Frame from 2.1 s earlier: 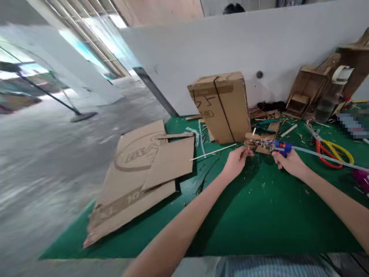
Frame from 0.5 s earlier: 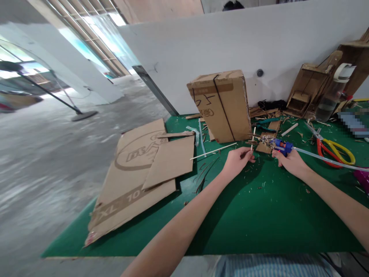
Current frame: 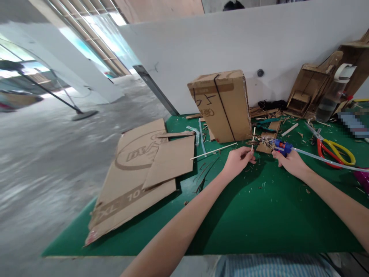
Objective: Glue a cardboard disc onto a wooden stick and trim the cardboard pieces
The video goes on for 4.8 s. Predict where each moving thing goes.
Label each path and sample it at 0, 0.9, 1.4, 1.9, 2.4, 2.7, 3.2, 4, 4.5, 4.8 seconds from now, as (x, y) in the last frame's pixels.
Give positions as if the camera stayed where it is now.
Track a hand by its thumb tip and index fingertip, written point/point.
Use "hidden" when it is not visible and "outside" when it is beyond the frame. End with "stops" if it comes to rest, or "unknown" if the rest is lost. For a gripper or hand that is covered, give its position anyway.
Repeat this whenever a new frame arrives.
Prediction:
blue hot glue gun: (279, 146) (289, 140) (293, 139) (288, 138) (284, 143) (283, 143) (282, 143) (297, 140) (283, 148) (277, 153)
wooden stick with cardboard discs: (253, 141) (248, 137) (249, 139) (265, 150) (263, 154) (264, 154) (263, 155) (247, 141) stops
left hand: (253, 152)/(254, 154) (249, 148)/(249, 149) (249, 149)/(250, 150) (257, 159)/(261, 159) (259, 160)/(260, 162) (260, 159)/(260, 161) (260, 159)/(260, 163) (247, 147)/(247, 150) (249, 146)/(247, 149) (251, 147)/(248, 150)
right hand: (271, 152)/(274, 157) (282, 143)/(280, 151) (284, 140)/(281, 145) (276, 146)/(279, 138) (270, 150)/(271, 143) (269, 152)/(272, 143) (268, 156)/(271, 145) (283, 141)/(283, 140) (271, 155)/(272, 152) (269, 161)/(272, 159)

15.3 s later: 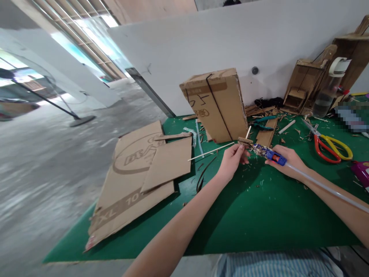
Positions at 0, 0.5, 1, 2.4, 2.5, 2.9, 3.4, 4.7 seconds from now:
left hand: (246, 144)/(247, 150) (247, 146)/(248, 150) (250, 148)/(248, 153) (249, 149)/(249, 155) (249, 148)/(249, 154) (249, 149)/(247, 155) (251, 151)/(248, 155) (249, 147)/(248, 152)

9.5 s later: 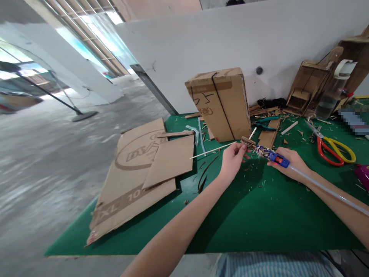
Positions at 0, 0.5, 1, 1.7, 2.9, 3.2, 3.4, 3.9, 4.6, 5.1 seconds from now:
blue hot glue gun: (273, 156) (273, 156) (272, 157) (271, 157) (277, 153) (274, 156) (273, 156) (273, 156) (271, 157) (276, 145)
wooden stick with cardboard discs: (248, 142) (249, 142) (250, 143) (250, 144) (244, 139) (247, 140) (248, 141) (247, 140) (247, 141) (237, 137)
left hand: (247, 146)/(247, 149) (248, 146)/(246, 149) (248, 148)/(246, 150) (249, 147)/(247, 151) (243, 141)/(242, 148) (247, 143)/(245, 149) (247, 144)/(245, 150) (247, 143)/(247, 149) (247, 143)/(247, 150) (236, 139)/(234, 145)
right hand: (267, 164)/(276, 161) (267, 164)/(276, 161) (267, 164)/(276, 163) (267, 163)/(269, 155) (270, 159)/(274, 157) (267, 164)/(271, 158) (267, 164)/(272, 160) (266, 163)/(274, 161) (266, 165)/(270, 159) (283, 151)/(280, 141)

